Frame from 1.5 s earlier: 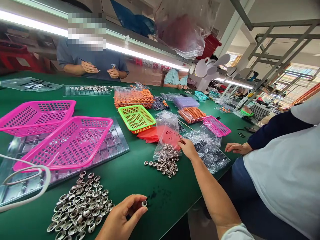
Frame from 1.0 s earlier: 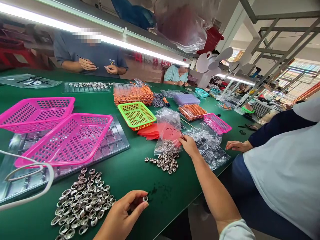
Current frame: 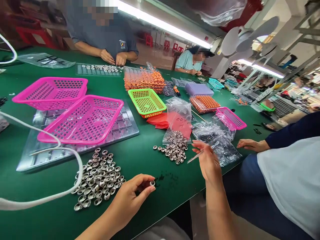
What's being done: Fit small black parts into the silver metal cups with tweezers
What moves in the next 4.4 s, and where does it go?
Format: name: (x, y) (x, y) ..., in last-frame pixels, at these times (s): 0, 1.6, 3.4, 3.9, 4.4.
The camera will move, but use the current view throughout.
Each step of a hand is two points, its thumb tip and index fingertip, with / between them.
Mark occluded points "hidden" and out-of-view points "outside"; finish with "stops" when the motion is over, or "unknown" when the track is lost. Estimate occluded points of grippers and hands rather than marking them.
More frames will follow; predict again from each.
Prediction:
metal tweezers: (195, 157) (171, 186) (178, 199) (175, 197) (180, 198)
silver metal cup: (153, 183) (154, 192) stops
left hand: (153, 186)/(155, 184) (156, 193)/(160, 190) (158, 196)/(159, 190) unknown
right hand: (205, 146)/(194, 144) (177, 194)/(170, 187) (171, 194)/(166, 192) (169, 193)/(163, 189) (172, 195)/(167, 193)

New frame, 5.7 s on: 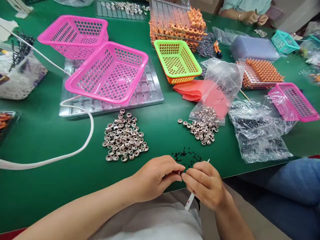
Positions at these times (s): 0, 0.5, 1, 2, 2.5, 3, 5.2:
metal tweezers: (197, 186) (197, 195) (198, 204) (196, 193) (197, 195) (196, 196) hidden
silver metal cup: (180, 173) (181, 177) (181, 181) (182, 174) (181, 173) (181, 175) hidden
right hand: (188, 181)/(181, 176) (189, 187)/(180, 182) (188, 190)/(181, 186) (186, 182)/(181, 180) (187, 183)/(181, 178) (187, 184)/(180, 179) (186, 178)/(188, 173)

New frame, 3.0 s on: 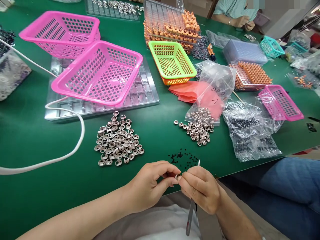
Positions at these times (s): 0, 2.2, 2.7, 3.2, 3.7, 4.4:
metal tweezers: (193, 198) hidden (219, 189) (216, 160) (214, 160) (213, 161)
silver metal cup: (178, 177) hidden hidden hidden (167, 158) hidden
right hand: (184, 186)/(177, 181) (182, 180)/(185, 174) (210, 169)/(212, 166) (215, 155)/(213, 152) (210, 154)/(211, 151) (209, 155)/(211, 152)

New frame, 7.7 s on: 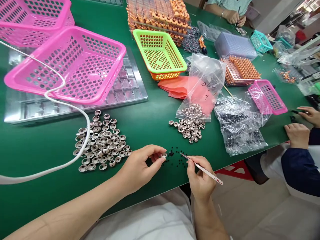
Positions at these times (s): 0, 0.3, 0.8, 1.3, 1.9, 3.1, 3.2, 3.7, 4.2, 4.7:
metal tweezers: (202, 169) (200, 169) (198, 172) (197, 173) (200, 177) (186, 185) (185, 186) (187, 186) (191, 185) (200, 180)
silver metal cup: (164, 155) (164, 155) (164, 156) (164, 156) (165, 156) (164, 160) (164, 160) (164, 160) (166, 160) (167, 162)
left hand: (164, 157)/(166, 154) (163, 157)/(166, 155) (164, 157)/(166, 154) (164, 157)/(166, 154) (164, 159)/(167, 156) (163, 162)/(168, 159) (163, 162)/(167, 159) (164, 162)/(169, 159) (165, 162)/(169, 158) (166, 165)/(171, 161)
right hand: (190, 162)/(191, 160) (188, 162)/(190, 160) (186, 164)/(188, 161) (186, 163)/(187, 162) (185, 169)/(189, 168) (175, 173)/(172, 174) (175, 173)/(172, 174) (176, 174)/(173, 174) (178, 173)/(177, 173) (185, 174)/(185, 172)

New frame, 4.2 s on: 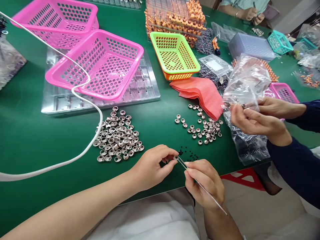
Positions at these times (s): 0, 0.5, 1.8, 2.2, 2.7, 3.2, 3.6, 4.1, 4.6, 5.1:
metal tweezers: (201, 185) (210, 181) (204, 186) (201, 190) (202, 190) (200, 187) (198, 185) (195, 188) (197, 193) (195, 192)
silver metal cup: (176, 158) (177, 161) (177, 161) (177, 160) (177, 161) (179, 164) (181, 169) (180, 173) stops
left hand: (175, 160)/(179, 157) (176, 163)/(181, 160) (175, 163)/(181, 160) (175, 163)/(181, 160) (176, 163)/(181, 159) (178, 166)/(184, 162) (179, 171)/(187, 167) (179, 174)/(186, 172) (180, 174)/(187, 176) (180, 176)/(186, 178)
right hand: (188, 173)/(188, 172) (195, 173)/(196, 172) (189, 174)/(188, 173) (187, 175)/(186, 176) (189, 176)/(188, 176) unknown

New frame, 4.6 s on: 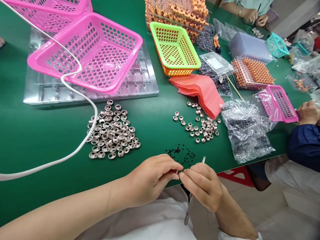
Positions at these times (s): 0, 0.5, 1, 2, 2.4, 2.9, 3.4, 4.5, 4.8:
metal tweezers: (194, 191) (192, 190) (191, 191) (201, 189) (195, 185) (188, 184) (218, 170) (223, 159) (221, 157)
silver metal cup: (178, 172) (178, 174) (178, 174) (178, 170) (178, 170) (176, 171) (157, 141) hidden hidden
silver metal cup: (175, 118) (175, 118) (175, 118) (175, 118) (175, 118) (175, 118) (175, 118) (176, 119) (178, 134)
left hand: (178, 172)/(184, 174) (177, 174)/(183, 176) (176, 174)/(183, 176) (176, 170)/(181, 170) (176, 170)/(182, 170) (174, 171)/(180, 172) (157, 143)/(160, 142) (177, 121)/(174, 119) (176, 136)/(177, 134)
right hand: (190, 185)/(180, 179) (187, 184)/(178, 179) (188, 186)/(177, 180) (186, 177)/(183, 175) (185, 177)/(179, 175) (180, 176)/(175, 178) (205, 164)/(209, 165) (234, 158)/(221, 154) (225, 155)/(215, 155)

